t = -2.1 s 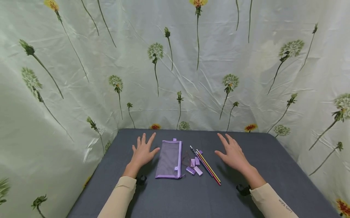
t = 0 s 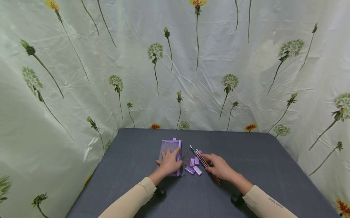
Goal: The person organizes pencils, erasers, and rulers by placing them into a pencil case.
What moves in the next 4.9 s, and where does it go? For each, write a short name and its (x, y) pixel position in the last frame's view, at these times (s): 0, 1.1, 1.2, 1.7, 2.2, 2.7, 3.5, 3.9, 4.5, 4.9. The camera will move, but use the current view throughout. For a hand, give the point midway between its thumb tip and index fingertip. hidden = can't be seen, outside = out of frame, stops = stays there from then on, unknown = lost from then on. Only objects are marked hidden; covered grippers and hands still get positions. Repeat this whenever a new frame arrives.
purple mesh pencil case: (170, 157) (172, 156) (172, 155) (173, 155) (173, 155) (174, 155) (176, 157) (176, 158) (179, 156) (176, 156)
yellow pencil: (207, 163) (208, 167) (209, 167) (208, 167) (210, 165) (210, 162) (205, 156) (201, 155) (198, 154) (194, 154)
left hand: (179, 155) (174, 153) (174, 152) (174, 149) (173, 149) (173, 148) (170, 150) (169, 151) (172, 150) (168, 151)
right hand: (202, 162) (202, 164) (202, 164) (203, 166) (204, 164) (205, 160) (201, 153) (196, 153) (193, 151) (189, 152)

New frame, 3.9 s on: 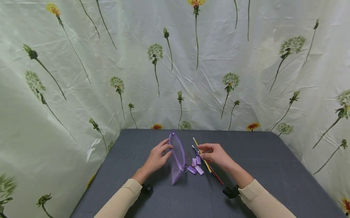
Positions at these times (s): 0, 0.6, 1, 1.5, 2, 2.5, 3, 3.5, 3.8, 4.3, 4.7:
yellow pencil: (202, 155) (198, 153) (194, 154) (184, 153) (178, 151) (179, 153) (177, 153) stops
left hand: (171, 151) (173, 150) (170, 151) (167, 153) (166, 155) (165, 155) (165, 155) (166, 155) stops
right hand: (197, 152) (194, 151) (190, 151) (179, 151) (172, 147) (173, 150) stops

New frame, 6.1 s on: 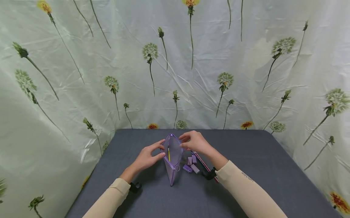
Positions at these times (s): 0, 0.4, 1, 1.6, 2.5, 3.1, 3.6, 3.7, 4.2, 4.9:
red pencil: (205, 165) (205, 165) (205, 165) (205, 165) (205, 167) (205, 166) (202, 161) (201, 160) (197, 157) (189, 151)
right hand: (177, 144) (186, 145) (195, 151) (198, 159) (198, 162) (198, 160) (196, 154) (195, 153) (191, 151) (184, 146)

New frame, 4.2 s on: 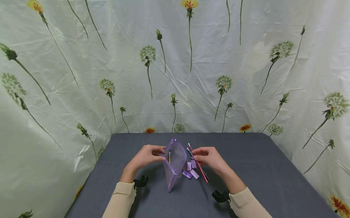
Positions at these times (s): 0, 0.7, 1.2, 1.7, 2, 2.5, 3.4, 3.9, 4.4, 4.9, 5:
red pencil: (198, 163) (190, 157) (184, 157) (179, 156) (178, 156) (176, 158) (174, 160) (171, 160) stops
right hand: (191, 156) (184, 151) (177, 152) (173, 152) (171, 152) (169, 153) (168, 153) (170, 151) (175, 147) (183, 147) (184, 148)

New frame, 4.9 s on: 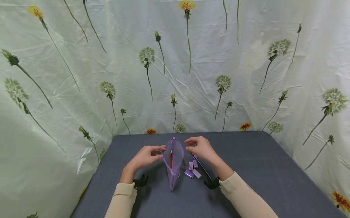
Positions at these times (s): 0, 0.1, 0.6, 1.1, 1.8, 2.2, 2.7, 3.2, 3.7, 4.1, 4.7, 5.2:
dark pencil: (199, 163) (199, 163) (199, 163) (199, 163) (200, 163) (200, 163) (199, 164) (198, 161) (196, 157) (193, 155) (183, 155) (178, 156)
right hand: (184, 147) (185, 148) (191, 154) (194, 161) (195, 162) (195, 162) (195, 164) (194, 160) (191, 156) (188, 153) (177, 153) (172, 154)

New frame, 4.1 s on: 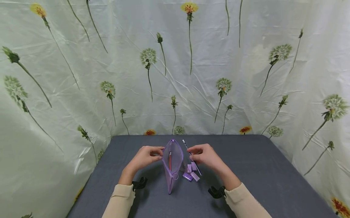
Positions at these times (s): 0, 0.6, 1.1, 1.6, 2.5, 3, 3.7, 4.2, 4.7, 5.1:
dark pencil: (192, 157) (182, 157) (177, 158) (175, 158) (173, 160) (172, 161) stops
right hand: (187, 155) (177, 155) (171, 155) (170, 156) (167, 156) (167, 159) (170, 156) (177, 151) (184, 153) (188, 153)

